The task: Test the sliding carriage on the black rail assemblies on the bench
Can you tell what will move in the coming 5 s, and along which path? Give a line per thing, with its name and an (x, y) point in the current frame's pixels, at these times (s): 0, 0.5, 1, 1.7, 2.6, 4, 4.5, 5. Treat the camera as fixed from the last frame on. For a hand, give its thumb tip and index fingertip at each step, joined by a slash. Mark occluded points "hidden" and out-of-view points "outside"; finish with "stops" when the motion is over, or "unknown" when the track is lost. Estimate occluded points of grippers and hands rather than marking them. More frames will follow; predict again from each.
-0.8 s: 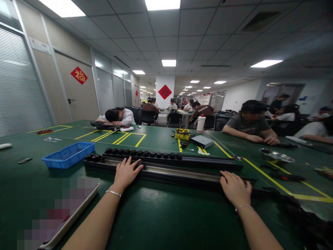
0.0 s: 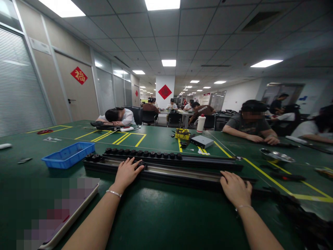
small black sliding carriage: (142, 165) (143, 165) (143, 165) (146, 166) (147, 166) (150, 166) stops
left hand: (142, 167)/(141, 161) (144, 167)/(142, 161) (144, 166)/(143, 161) (145, 167)/(145, 161) (146, 167)/(146, 161) (151, 170)/(149, 162) stops

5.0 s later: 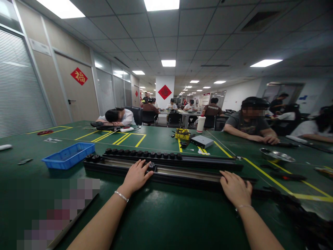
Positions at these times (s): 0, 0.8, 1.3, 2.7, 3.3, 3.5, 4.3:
small black sliding carriage: (152, 167) (153, 167) (154, 167) (157, 168) (162, 169) stops
left hand: (152, 172)/(150, 162) (153, 172)/(152, 163) (154, 171)/(153, 163) (155, 173)/(155, 167) (159, 177)/(159, 167) (159, 177)/(159, 167) (162, 181)/(163, 167)

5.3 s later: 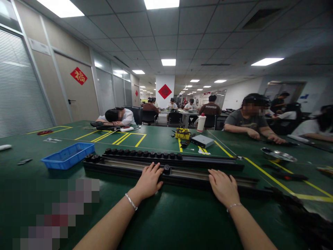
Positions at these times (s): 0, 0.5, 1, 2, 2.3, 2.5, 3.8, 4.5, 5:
small black sliding carriage: (166, 169) (167, 169) (168, 169) (174, 171) (174, 170) (174, 170) (180, 171) (184, 171) (184, 171)
left hand: (161, 182)/(163, 170) (162, 185)/(165, 170) (163, 186)/(166, 171) (163, 183)/(170, 171) (163, 182)/(170, 171) (164, 183)/(170, 171) (167, 185)/(170, 173) stops
right hand: (211, 175)/(208, 171) (204, 175)/(202, 170) (195, 177)/(195, 170) (188, 180)/(184, 169) (183, 184)/(179, 172) (179, 187)/(175, 174) (184, 186)/(176, 174) (188, 187)/(178, 173) (190, 188)/(179, 174)

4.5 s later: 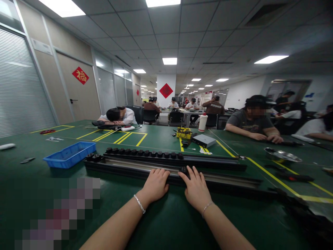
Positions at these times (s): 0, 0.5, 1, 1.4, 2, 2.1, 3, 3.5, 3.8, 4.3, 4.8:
small black sliding carriage: (185, 171) (185, 171) (188, 171) (191, 172) (193, 173) (193, 173) (199, 173) (202, 174) (202, 173) stops
left hand: (168, 185)/(170, 174) (167, 184)/(170, 174) (164, 180)/(168, 166) (165, 181)/(169, 169) stops
right hand: (189, 187)/(179, 173) (191, 188)/(180, 174) (189, 185)/(183, 174) (184, 180)/(183, 175) (186, 178)/(186, 173) (186, 178)/(186, 173) (198, 173)/(198, 168) (199, 174)/(203, 169) (200, 175)/(202, 173) (201, 175)/(203, 177) (202, 175)/(205, 172)

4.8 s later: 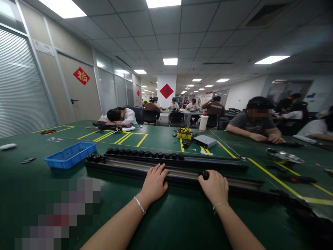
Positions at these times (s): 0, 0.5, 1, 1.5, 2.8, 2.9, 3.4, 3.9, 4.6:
small black sliding carriage: (206, 175) (207, 175) (212, 175) (214, 175) (223, 177) (224, 177) (226, 177) (228, 177) (236, 178)
right hand: (203, 176)/(206, 173) (205, 176)/(209, 172) (209, 177)/(213, 172) (211, 177)/(215, 172) (220, 177)/(223, 171) (220, 177)/(223, 171) (221, 177)/(225, 171) (224, 177)/(227, 172) (231, 177)/(236, 175)

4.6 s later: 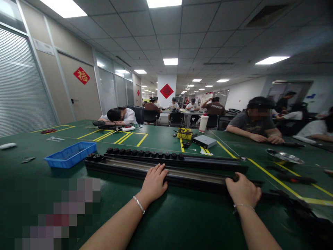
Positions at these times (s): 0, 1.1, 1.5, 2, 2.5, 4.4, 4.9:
small black sliding carriage: (236, 178) (250, 181) (254, 182) (264, 185) (269, 186) hidden hidden
right hand: (231, 178)/(236, 175) (245, 180)/(250, 178) (248, 180)/(255, 178) (255, 181)/(266, 182) (260, 184)/(270, 184) unknown

